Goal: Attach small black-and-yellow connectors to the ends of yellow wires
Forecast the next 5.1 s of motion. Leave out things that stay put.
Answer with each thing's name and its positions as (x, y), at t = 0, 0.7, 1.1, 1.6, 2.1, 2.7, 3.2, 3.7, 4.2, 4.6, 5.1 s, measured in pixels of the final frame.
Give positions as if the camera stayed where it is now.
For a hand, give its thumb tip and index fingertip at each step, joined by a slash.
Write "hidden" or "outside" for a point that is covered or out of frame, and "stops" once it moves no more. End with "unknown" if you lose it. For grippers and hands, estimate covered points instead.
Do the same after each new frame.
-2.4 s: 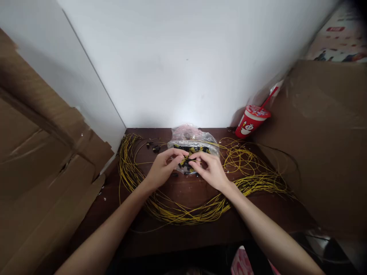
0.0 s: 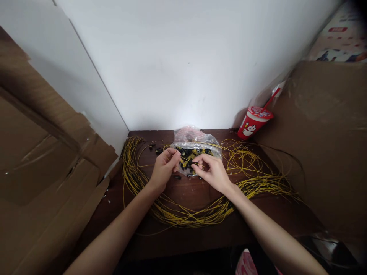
yellow wire: (183, 159) (174, 155) (182, 157) (179, 165) (183, 157) (182, 161) (181, 156) (171, 155) (169, 156) (174, 154) (163, 165)
left hand: (183, 153)/(179, 156) (188, 161)/(187, 166) (180, 152)/(178, 156) (191, 166)/(193, 167) (180, 152)/(180, 156) (188, 161)/(189, 171) (176, 147)/(180, 155) (187, 158)/(186, 168) (190, 161)/(189, 165) (183, 154)/(183, 157) (191, 163)/(192, 165)

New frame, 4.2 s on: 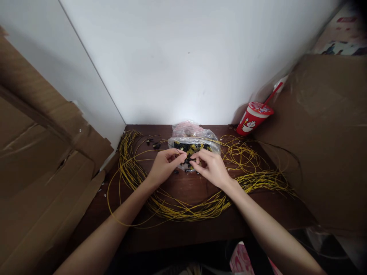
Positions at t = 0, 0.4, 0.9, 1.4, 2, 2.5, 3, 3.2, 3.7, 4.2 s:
yellow wire: (166, 150) (172, 148) (160, 159) (179, 150) (160, 159) (179, 151) (159, 159) (180, 152) (158, 159) (179, 151)
left hand: (188, 155)/(187, 160) (181, 148)/(181, 152) (189, 158)/(190, 160) (177, 145)/(179, 149) (187, 157)/(188, 162) (174, 144)/(176, 146) (186, 154)/(186, 162) (177, 146)/(178, 149) (189, 157)/(189, 162) (172, 143)/(171, 144)

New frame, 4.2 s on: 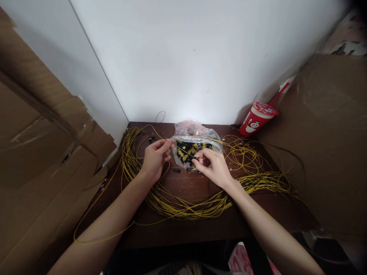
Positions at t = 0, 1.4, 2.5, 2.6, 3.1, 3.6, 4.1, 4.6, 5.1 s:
yellow wire: (181, 149) (168, 149) (165, 151) (166, 151) (165, 149) (169, 147) (170, 145) (168, 145) (166, 141)
left hand: (175, 141)/(174, 142) (193, 157)/(194, 159) (195, 159)/(192, 155) (195, 159)/(192, 155) (196, 161)/(193, 159) (194, 159)/(193, 157) (194, 159)/(193, 160) (190, 154)/(187, 156) (188, 152)/(184, 155)
right hand: (195, 160)/(195, 160) (195, 159)/(191, 155) (195, 157)/(195, 159) (195, 157)/(195, 160) (195, 158)/(195, 161) (193, 158)/(192, 160) (195, 159)/(196, 165) (203, 153)/(200, 154) (200, 157)/(198, 156)

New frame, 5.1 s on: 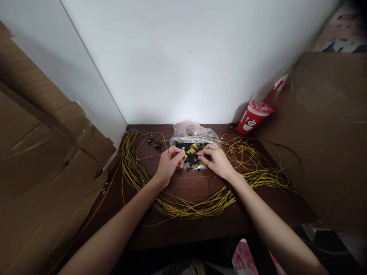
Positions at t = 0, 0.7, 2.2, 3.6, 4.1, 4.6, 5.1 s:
yellow wire: (165, 142) (166, 143) (167, 146) (173, 151) (173, 151) (166, 148) (173, 150)
small yellow connector: hidden (199, 156) (196, 155) (191, 158) (190, 154) (185, 150) (188, 154)
left hand: (188, 153)/(183, 156) (192, 155)/(190, 153) (194, 159)/(190, 156) (194, 161)/(189, 159) (192, 159)/(191, 150) (189, 155)/(185, 153) (192, 161)/(191, 158)
right hand: (199, 157)/(197, 156) (201, 155)/(197, 157) (196, 155)/(198, 155) (191, 159)/(193, 158) (195, 156)/(190, 155) (203, 150)/(198, 149) (198, 155)/(192, 152)

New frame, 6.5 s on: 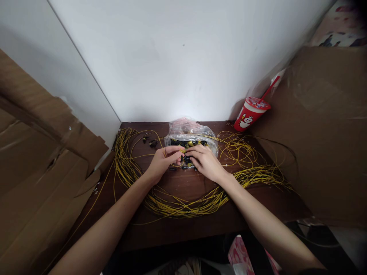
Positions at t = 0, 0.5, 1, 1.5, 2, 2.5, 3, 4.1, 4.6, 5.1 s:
yellow wire: (165, 149) (167, 149) (168, 149) (167, 150) (169, 150) (169, 150) (169, 151) (169, 108) (214, 80) (218, 109)
small yellow connector: (183, 150) (183, 152) (183, 152) (184, 153) (185, 154) (186, 155) (185, 156) (140, 129) (116, 119) (140, 130)
left hand: (184, 153)/(185, 150) (187, 156)/(186, 150) (186, 156)/(185, 151) (186, 156)/(185, 152) (188, 159)/(188, 153) (187, 159)/(187, 154) (187, 161)/(187, 155) (141, 126)/(142, 125) (114, 115)/(116, 116) (145, 128)/(142, 127)
right hand: (191, 158)/(183, 156) (193, 152)/(188, 154) (191, 157)/(190, 159) (193, 155)/(192, 157) (191, 151)/(188, 151) (189, 155)/(185, 153) (187, 156)/(186, 154) (186, 96)/(187, 117) unknown

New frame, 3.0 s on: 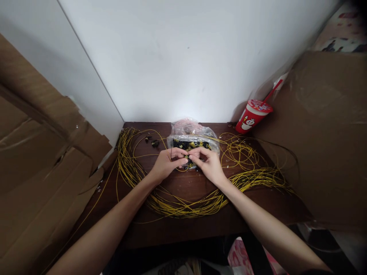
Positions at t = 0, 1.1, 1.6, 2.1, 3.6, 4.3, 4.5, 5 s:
yellow wire: (171, 150) (175, 108) (219, 82) (222, 110) (163, 137) (188, 137) stops
small yellow connector: (188, 156) (144, 128) (121, 118) (143, 130) hidden hidden (147, 140) (147, 140)
left hand: (190, 161)/(190, 155) (145, 125)/(146, 125) (120, 115)/(121, 116) (148, 128)/(145, 127) (163, 140)/(164, 141) (159, 137)/(159, 133) (138, 133)/(143, 132) (140, 140)/(142, 142)
right hand: (189, 156)/(188, 155) (192, 97)/(192, 118) unknown

